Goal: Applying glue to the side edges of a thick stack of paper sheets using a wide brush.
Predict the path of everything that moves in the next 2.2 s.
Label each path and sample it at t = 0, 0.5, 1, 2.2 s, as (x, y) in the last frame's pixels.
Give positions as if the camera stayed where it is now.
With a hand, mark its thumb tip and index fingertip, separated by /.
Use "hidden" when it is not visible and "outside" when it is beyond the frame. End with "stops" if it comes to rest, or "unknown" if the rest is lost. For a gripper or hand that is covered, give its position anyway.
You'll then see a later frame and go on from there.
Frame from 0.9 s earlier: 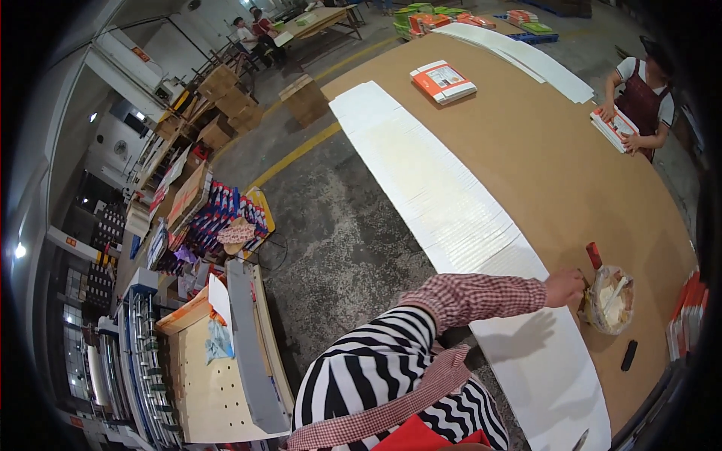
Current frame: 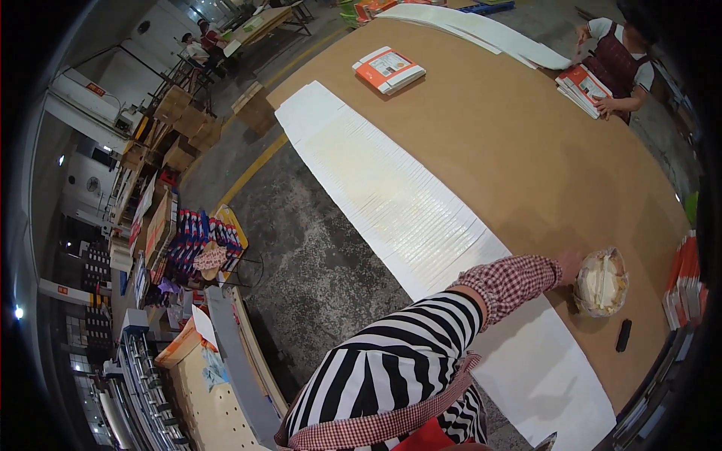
plastic-lined glue pot with red handle: (601, 282) (613, 272) (501, 219) (223, 231)
wide glue brush: (546, 444) (560, 440) (601, 395) (435, 214)
left hand: (574, 280)/(574, 269) (587, 295)/(586, 289) (459, 287)/(460, 270) (236, 264)/(236, 267)
right hand: outside outside (596, 421)/(600, 410) (458, 211)/(454, 214)

